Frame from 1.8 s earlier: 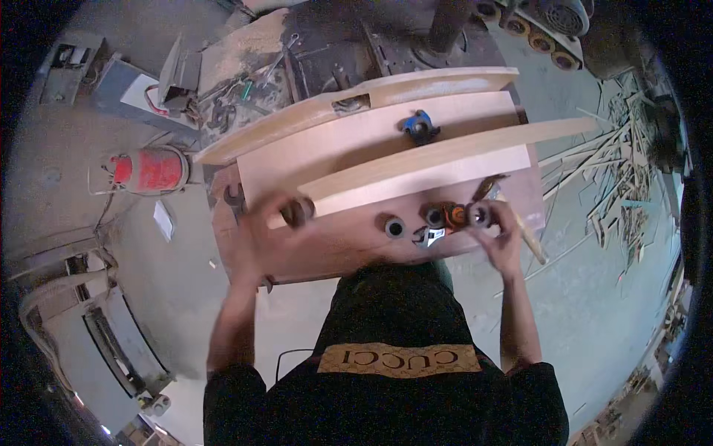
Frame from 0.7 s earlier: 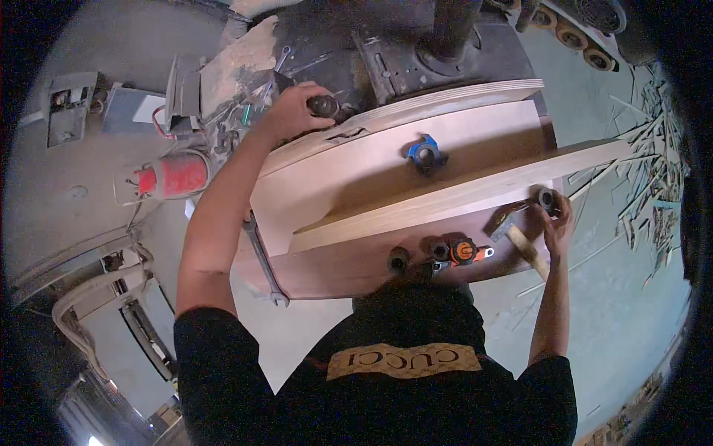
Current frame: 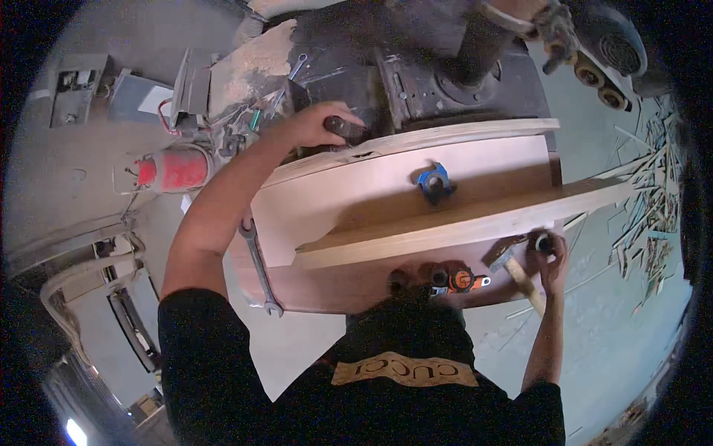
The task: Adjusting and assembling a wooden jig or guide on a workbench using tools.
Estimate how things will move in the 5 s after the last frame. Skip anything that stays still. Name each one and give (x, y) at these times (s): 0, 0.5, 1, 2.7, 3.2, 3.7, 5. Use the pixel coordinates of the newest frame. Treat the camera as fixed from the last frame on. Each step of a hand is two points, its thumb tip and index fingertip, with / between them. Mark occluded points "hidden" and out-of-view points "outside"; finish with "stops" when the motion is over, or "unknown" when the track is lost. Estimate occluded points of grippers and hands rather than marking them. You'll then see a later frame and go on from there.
blue cutter head: (435, 182) (435, 182) (435, 182) (435, 182) (435, 182) (435, 182) (366, 98)
left hand: (343, 146)/(363, 124) (345, 147)/(367, 134) (358, 147)/(370, 122) (243, 155)/(242, 140) unknown
right hand: (539, 251)/(550, 234) (571, 264)/(586, 241) (529, 209)/(532, 190) (421, 127)/(402, 103) (394, 146)/(369, 125) (417, 170)/(407, 145) (375, 106)/(325, 90)

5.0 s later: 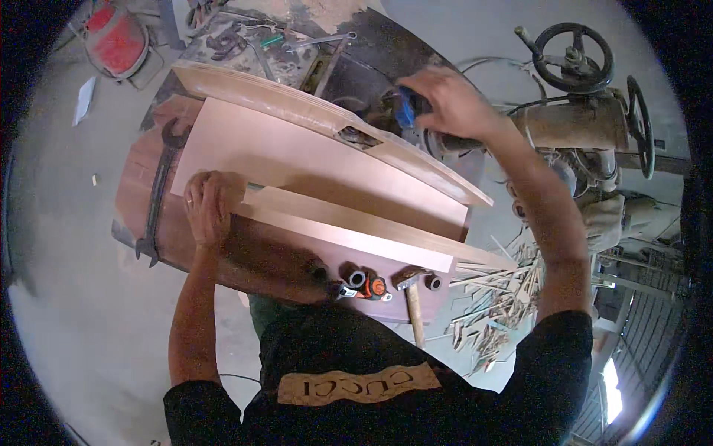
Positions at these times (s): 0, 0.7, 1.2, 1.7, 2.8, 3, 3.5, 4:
blue cutter head: (408, 107) (388, 113) (386, 117) (376, 115) (369, 113) stops
left hand: (223, 189)/(218, 172) (226, 191)/(218, 171) (225, 189)/(218, 172) (223, 192)/(214, 172) (243, 223)/(241, 196) (221, 197)/(212, 179) (227, 160)/(224, 141) (284, 115)/(283, 93)
right hand: (424, 119)/(407, 80) (409, 111)/(373, 91) (404, 116)/(369, 97) (399, 117)/(371, 94) (420, 240)/(430, 216) (441, 266)/(455, 234) (427, 248)/(437, 210) (466, 174)/(465, 170)

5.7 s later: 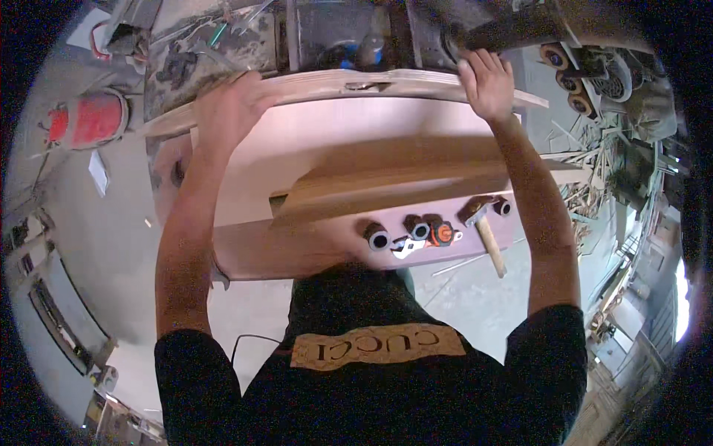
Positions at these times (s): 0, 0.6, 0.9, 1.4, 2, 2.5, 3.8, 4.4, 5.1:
blue cutter head: (352, 55) (349, 62) (350, 61) (363, 64) (363, 64) (363, 64) (363, 64) (379, 88) hidden
curved wooden beam: (423, 186) (423, 186) (423, 186) (423, 186) (461, 141) (485, 102) (443, 96) stops
plywood jig with curved fence: (359, 96) (332, 86) stops
left hand: (275, 96)/(256, 77) (342, 46)/(353, 44) (348, 43)/(362, 46) (215, 124)/(204, 107) (396, 155)/(356, 149) (464, 98)/(400, 113) (465, 95)/(392, 116) (470, 99)/(398, 116) (473, 103)/(389, 115)
right hand: (459, 69)/(464, 55) (391, 51)/(391, 43) (402, 46)/(407, 46) (497, 190)/(495, 146) (515, 167)/(522, 143) (547, 145)/(553, 126) (501, 38)/(495, 17) (405, 51)/(365, 26) (413, 59)/(380, 35)

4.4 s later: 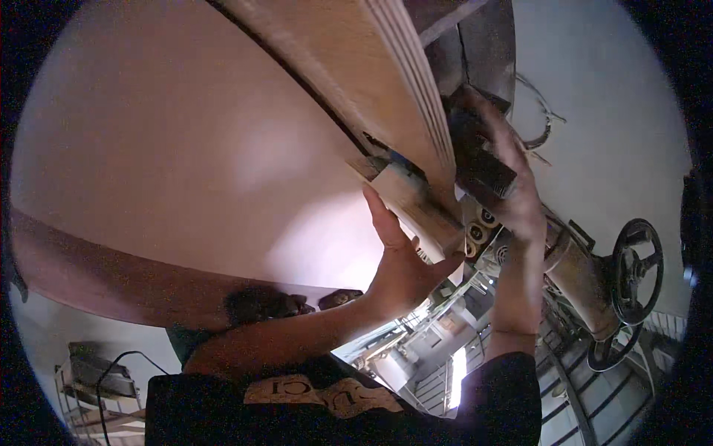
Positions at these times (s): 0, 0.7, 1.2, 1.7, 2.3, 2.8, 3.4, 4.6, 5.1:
blue cutter head: (397, 157) hidden hidden hidden (419, 123) stops
curved wooden beam: (427, 219) (427, 216) (430, 212) (422, 213) (439, 228) (438, 232) (441, 229) (310, 269) (310, 269)
plywood jig with curved fence: (362, 95) (362, 95) (362, 95) (362, 95) (362, 95) (362, 95) (362, 95) (373, 157) (341, 128)
left hand: (461, 256)/(367, 189) (455, 254)/(365, 185) (463, 253)/(365, 188) (458, 259)/(370, 191) (451, 222)/(360, 166) (456, 209)/(365, 148) (451, 195)/(365, 131) (336, 39)/outside (294, 38)/outside
right hand: (466, 164)/(475, 102) (443, 159)/(449, 105) (464, 170)/(459, 91) (456, 150)/(453, 96) (451, 268)/(474, 245) (444, 255)/(465, 236) (440, 245)/(461, 229) (441, 220)/(469, 205) (411, 196)/(426, 179)

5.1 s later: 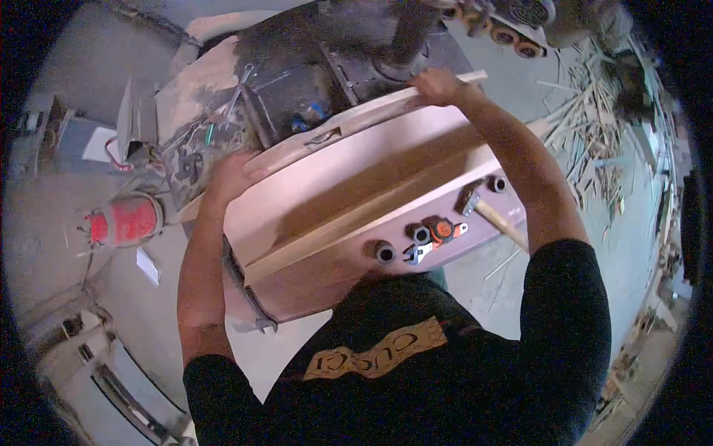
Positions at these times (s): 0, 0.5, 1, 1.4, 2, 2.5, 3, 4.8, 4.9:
blue cutter head: (310, 118) (310, 118) (310, 118) (310, 118) (316, 124) (295, 108) (324, 188) stops
plywood jig with curved fence: (334, 145) (328, 148) (337, 151) (337, 155) (341, 167) (338, 145) (347, 145) stops
left hand: (263, 173)/(256, 157) (262, 180)/(255, 162) (265, 184)/(255, 165) (291, 140)/(308, 104) (304, 140)/(320, 114) (283, 141)/(294, 92) (318, 206)/(320, 176) unknown
right hand: (404, 107)/(406, 86) (409, 110)/(416, 93) (418, 115)/(420, 99) (420, 120)/(415, 98) (438, 126)/(431, 104) (410, 121)/(430, 104) (530, 177)/(539, 159) (505, 187)/(505, 176) (501, 187)/(503, 174)

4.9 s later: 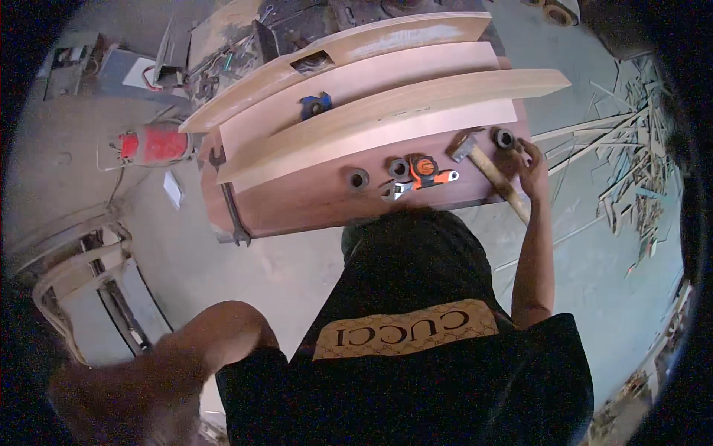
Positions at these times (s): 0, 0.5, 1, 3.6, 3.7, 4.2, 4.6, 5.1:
dark metal spacer collar: hidden hidden (306, 50) (287, 32) (276, 26) (271, 105) (263, 97) (289, 29)
left hand: outside/(127, 431) (270, 56)/(272, 42) (311, 68)/(322, 52) (291, 43)/(304, 28) (280, 38)/(292, 21) (274, 116)/(276, 97) (281, 105)/(274, 91) (305, 35)/(300, 18)

